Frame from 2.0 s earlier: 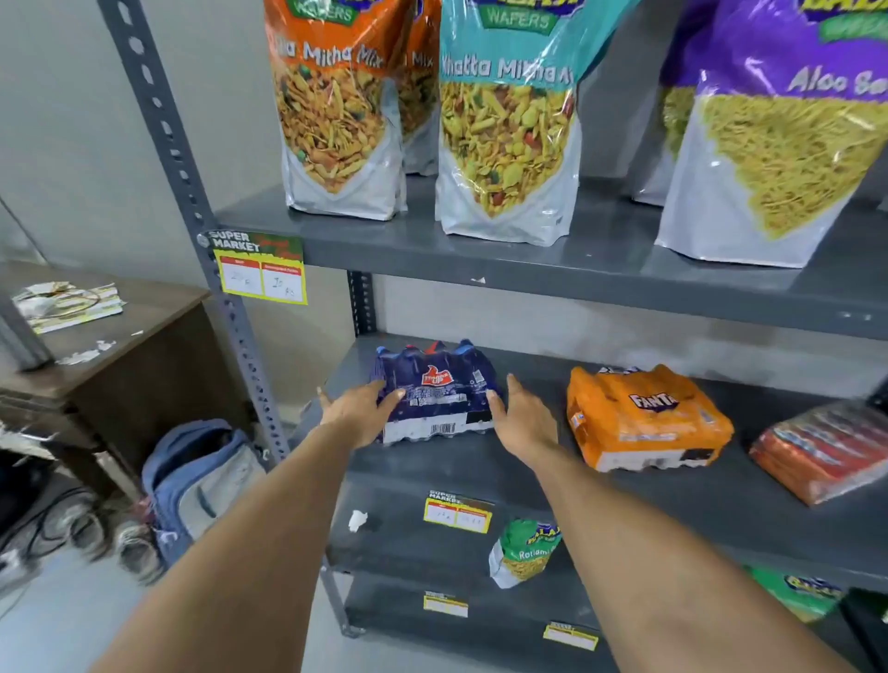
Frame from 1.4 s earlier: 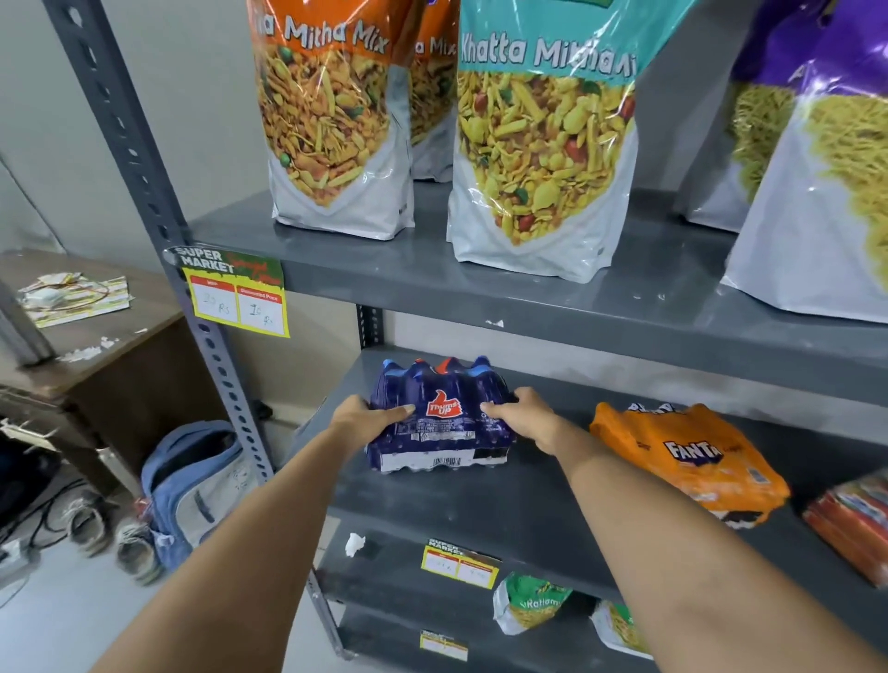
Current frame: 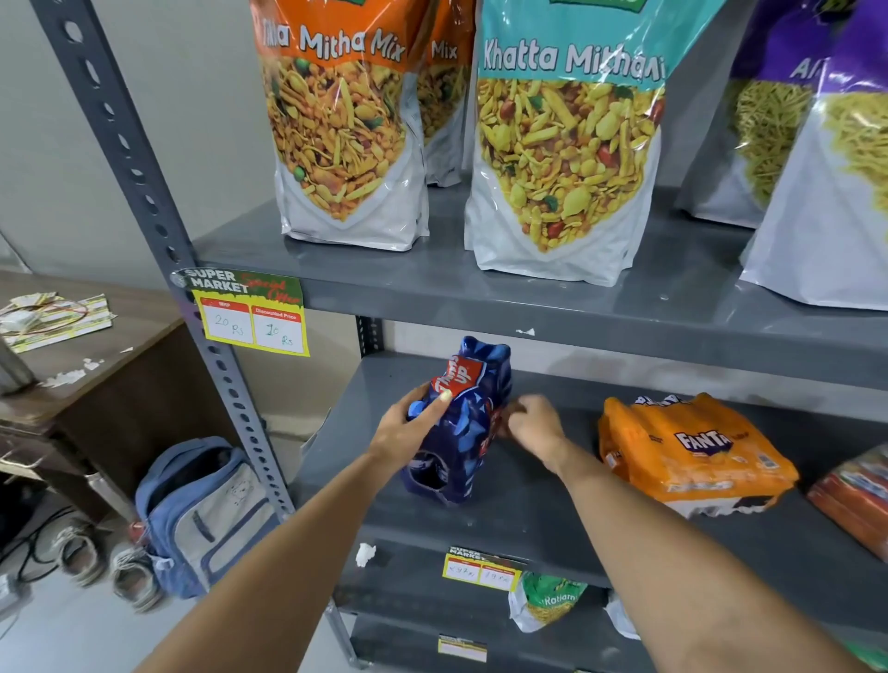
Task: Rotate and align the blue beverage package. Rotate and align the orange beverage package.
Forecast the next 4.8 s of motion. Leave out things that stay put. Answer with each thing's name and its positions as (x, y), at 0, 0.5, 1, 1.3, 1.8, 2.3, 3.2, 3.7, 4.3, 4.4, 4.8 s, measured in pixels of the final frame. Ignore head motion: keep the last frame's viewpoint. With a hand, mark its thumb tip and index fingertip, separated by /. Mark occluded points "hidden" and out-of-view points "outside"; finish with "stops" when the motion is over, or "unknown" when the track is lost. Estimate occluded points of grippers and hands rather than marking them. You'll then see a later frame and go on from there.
blue Thums Up bottle pack: (459, 419) (441, 412) (426, 444) stops
orange Fanta bottle pack: (697, 454) (697, 454) (697, 454) (697, 454) (697, 454) (705, 449) (743, 471) (706, 467) (697, 482) (699, 491) (698, 497)
left hand: (450, 397)/(447, 391) (396, 351)/(387, 371) (382, 373)/(370, 384) (400, 378)/(378, 381) (619, 440)/(577, 447) (686, 465)/(637, 444) (789, 469)/(714, 443) (689, 435)/(683, 427) (650, 410)/(634, 410) (649, 417)/(629, 411) (659, 428)/(647, 415)
right hand: (515, 427)/(501, 424) (483, 415)/(491, 363) (464, 464)/(488, 409) (510, 460)/(526, 407) (768, 455)/(789, 454) (762, 483)/(774, 454) (823, 517)/(797, 506) (762, 417)/(758, 393) (772, 461)/(777, 450) (779, 472)/(787, 465) (856, 511)/(814, 472)

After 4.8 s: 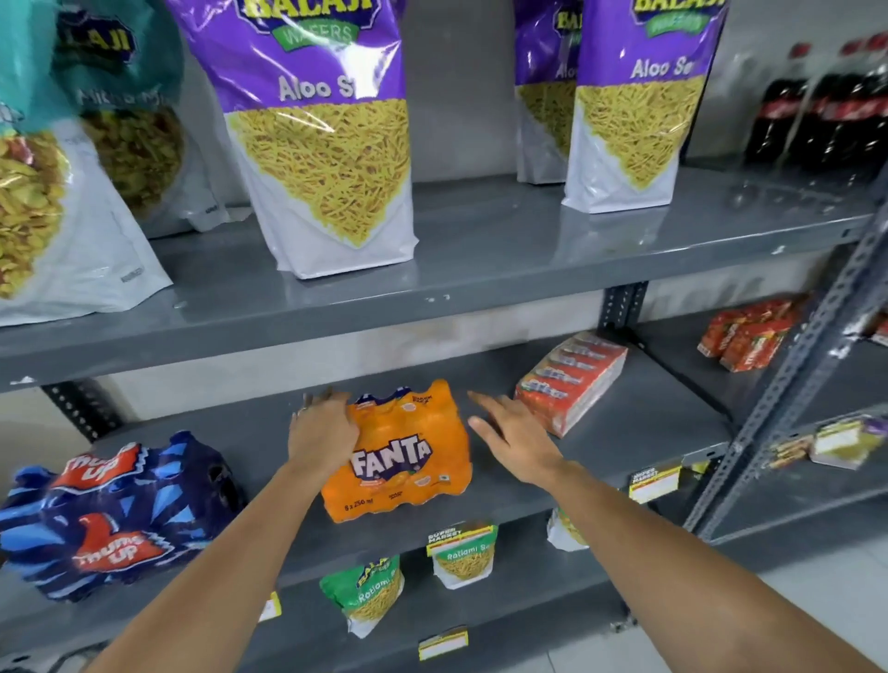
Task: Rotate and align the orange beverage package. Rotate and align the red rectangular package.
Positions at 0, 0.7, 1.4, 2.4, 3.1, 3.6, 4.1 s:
red rectangular juice carton pack: (572, 382) (567, 384) (591, 393) (577, 406) (570, 397) (586, 406) (613, 414)
left hand: (342, 407)/(344, 398) (575, 389)/(542, 396) (556, 411)/(549, 401) (595, 380)/(598, 363) (562, 373)/(550, 389) (571, 386)/(553, 396) (599, 393)/(573, 406)
right hand: (473, 416)/(472, 395) (612, 352)/(613, 351) (647, 409)/(653, 378) (609, 347)/(613, 342) (620, 356)/(626, 358) (640, 365)/(644, 375) (669, 379)/(678, 384)

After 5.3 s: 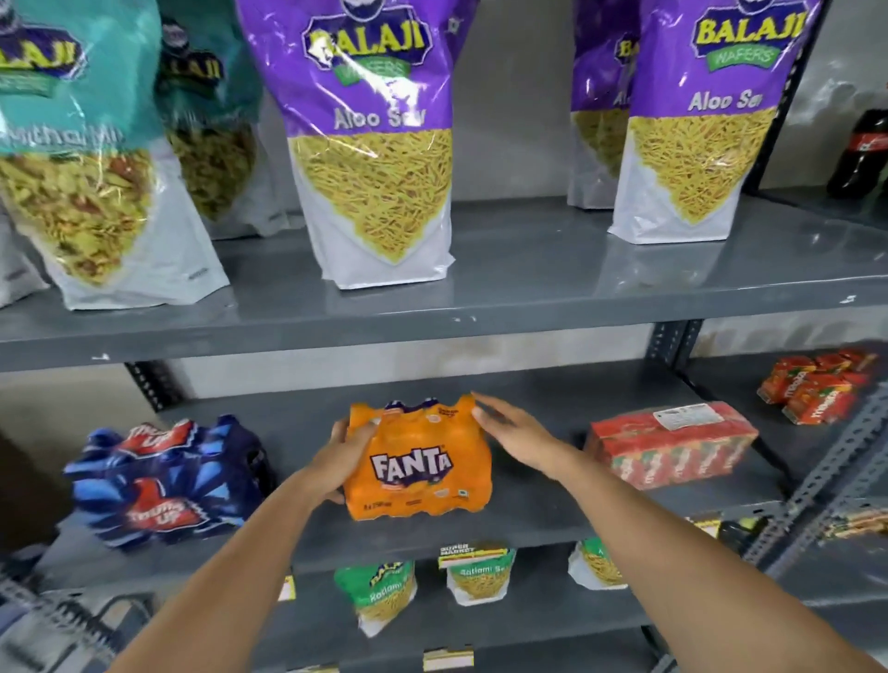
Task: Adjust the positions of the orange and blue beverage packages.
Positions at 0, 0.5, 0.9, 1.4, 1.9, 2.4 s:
blue Thums Up bottle pack: (168, 479) (168, 479) (168, 479) (168, 479) (213, 473) (283, 470)
orange Fanta bottle pack: (418, 458) (467, 459) (485, 463) stops
left hand: (379, 417)/(363, 423) (431, 416)/(409, 419) (451, 418)/(426, 421) (234, 423)/(242, 405) (103, 466)/(94, 483) (169, 460)/(162, 477)
right hand: (472, 413)/(472, 404) (516, 421)/(526, 420) (534, 425)/(544, 424) (402, 416)/(427, 408) (189, 484)/(198, 448) (274, 467)/(278, 449)

